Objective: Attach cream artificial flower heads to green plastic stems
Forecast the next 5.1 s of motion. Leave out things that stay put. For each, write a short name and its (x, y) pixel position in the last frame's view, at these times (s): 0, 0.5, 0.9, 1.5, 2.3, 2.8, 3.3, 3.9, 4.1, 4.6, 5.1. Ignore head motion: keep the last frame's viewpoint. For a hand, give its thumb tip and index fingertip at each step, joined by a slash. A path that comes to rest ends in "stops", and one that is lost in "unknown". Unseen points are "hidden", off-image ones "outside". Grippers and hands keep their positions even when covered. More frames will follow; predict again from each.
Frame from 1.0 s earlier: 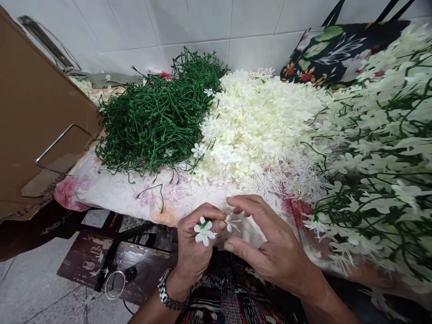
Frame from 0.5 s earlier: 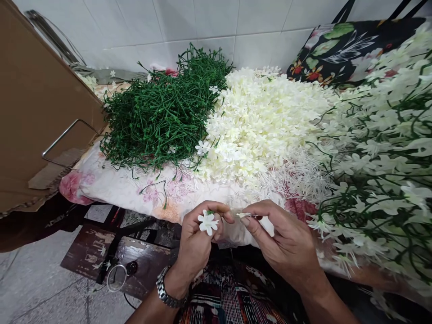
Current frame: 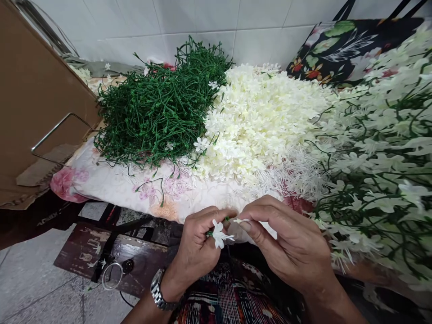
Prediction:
green plastic stem with cream flower: (217, 230) (219, 232) (220, 231) (222, 235) (214, 227) (224, 232) (228, 235) (206, 220) (207, 225) (211, 229) (213, 232)
cream artificial flower head: (238, 221) (237, 224) (234, 223) (229, 223) (231, 217) (234, 219) (235, 217) (228, 217) (227, 224) (229, 225) (230, 227)
left hand: (227, 223)/(243, 224) (218, 230)/(231, 237) (218, 232)/(229, 236) (215, 241)/(223, 241) (221, 225)/(232, 233) (216, 237)/(235, 230) (219, 239)/(234, 234) (225, 220)/(224, 232) (227, 225)/(221, 242) (223, 231)/(217, 247) (220, 235)/(218, 247)
right hand: (246, 224)/(240, 224) (242, 222)/(235, 228) (238, 221)/(232, 226) (236, 218)/(232, 226) (242, 222)/(236, 213) (242, 218)/(236, 224) (243, 218)/(234, 222) (249, 224)/(239, 208) (240, 231)/(229, 227) (239, 223)/(231, 230) (239, 226)/(230, 231)

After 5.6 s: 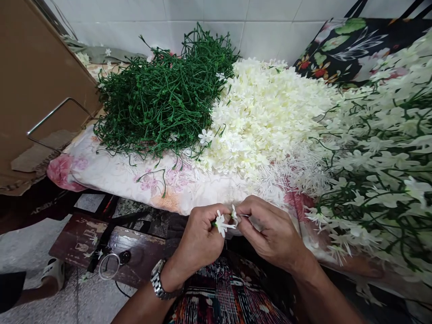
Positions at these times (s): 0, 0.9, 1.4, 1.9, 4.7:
green plastic stem with cream flower: (219, 223) (220, 226) (217, 219) (207, 216) hidden
left hand: (227, 222)/(229, 233) (227, 225)/(231, 239) (230, 221)/(229, 229) (229, 220)/(224, 229) (223, 187)/(232, 191)
right hand: (242, 215)/(237, 222) (245, 218)/(237, 222) (245, 217)/(239, 217) (241, 218)/(231, 209) (298, 254)/(297, 243)

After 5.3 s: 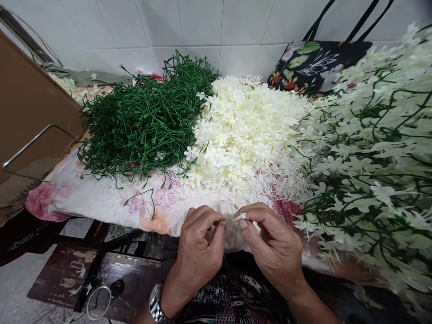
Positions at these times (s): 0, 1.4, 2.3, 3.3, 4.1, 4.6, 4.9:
forked green plastic stem: (145, 192) (145, 192) (145, 192) (145, 192) (145, 192) (145, 192) (147, 210)
cream artificial flower head: (223, 221) (240, 215) (238, 229) (232, 239) hidden hidden hidden
left hand: (219, 221)/(227, 226) (230, 212)/(235, 224) (228, 229)/(238, 231) (226, 236)/(237, 241) (192, 228)/(204, 223) (132, 203)/(143, 203) (139, 217)/(157, 215)
right hand: (243, 220)/(242, 227) (248, 216)/(248, 227) (245, 230)/(248, 246) (238, 235)/(233, 242) unknown

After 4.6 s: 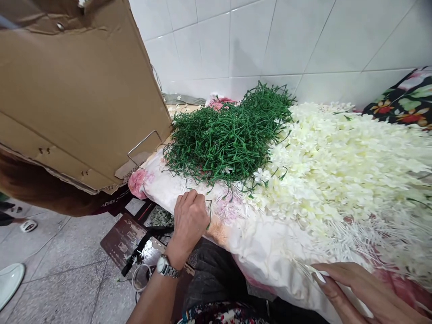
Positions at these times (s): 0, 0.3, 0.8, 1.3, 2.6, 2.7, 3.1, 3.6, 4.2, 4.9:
forked green plastic stem: (209, 205) (212, 213) (244, 245) (278, 278) (282, 277) (282, 278) (283, 272) (272, 268) (284, 278) (288, 279)
cream artificial flower head: hidden hidden (314, 278) (302, 290) (289, 278) (289, 277) (291, 273) (282, 274) (290, 278) (296, 281)
left hand: (199, 201)/(205, 204) (204, 216)/(217, 220) (232, 237)/(244, 249) (275, 270)/(283, 283) (271, 270)/(289, 288) (271, 271)/(288, 287) (273, 268)/(288, 286) (271, 268)/(278, 284) (275, 273)/(290, 287) (279, 275)/(292, 289)

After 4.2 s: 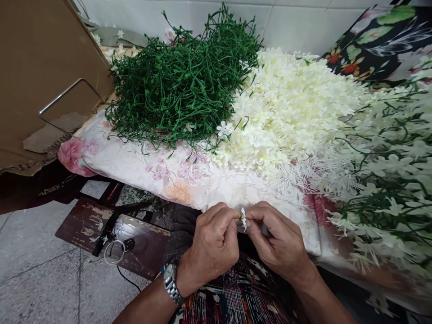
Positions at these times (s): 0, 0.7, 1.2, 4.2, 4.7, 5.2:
forked green plastic stem: (239, 220) (242, 220) (245, 218) hidden hidden (222, 185)
cream artificial flower head: (244, 219) (248, 219) (250, 217) (227, 144) (216, 161) (204, 182)
cream artificial flower head: hidden hidden hidden hidden (233, 158) (237, 193)
left hand: (231, 218)/(243, 225) (234, 219)/(244, 226) (240, 218)/(250, 232) (216, 152)/(238, 139) (223, 156)/(239, 154) (247, 188)/(233, 191)

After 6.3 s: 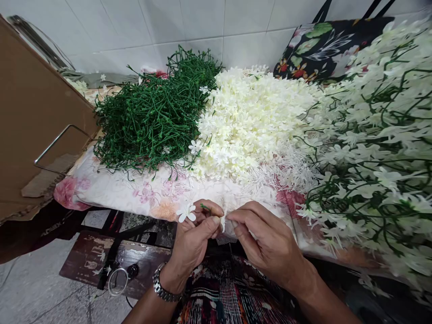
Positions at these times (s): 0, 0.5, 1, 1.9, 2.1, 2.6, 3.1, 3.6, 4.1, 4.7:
forked green plastic stem: (204, 209) (199, 215) (197, 222) (205, 226) (206, 224) (211, 221) (216, 229) (221, 222) (223, 221) (217, 232)
cream artificial flower head: (186, 212) (179, 223) (179, 231) (189, 241) (188, 236) (185, 237) (193, 248) (208, 242) (212, 238) (219, 241)
left hand: (223, 216)/(220, 216) (216, 219)/(214, 221) (213, 222)/(215, 225) (219, 221)/(224, 226) (220, 224)/(224, 221) (209, 219)/(219, 219) (214, 227)/(223, 229) (218, 223)/(227, 228) (221, 221)/(230, 228) (221, 224)/(228, 230)
right hand: (241, 221)/(227, 221) (234, 226)/(223, 228) (231, 229)/(219, 228) (228, 226)/(223, 230) (230, 222)/(227, 228) (234, 221)/(233, 228) (233, 228)/(228, 234) (234, 221)/(230, 228) (234, 219)/(230, 223) (235, 219)/(229, 222)

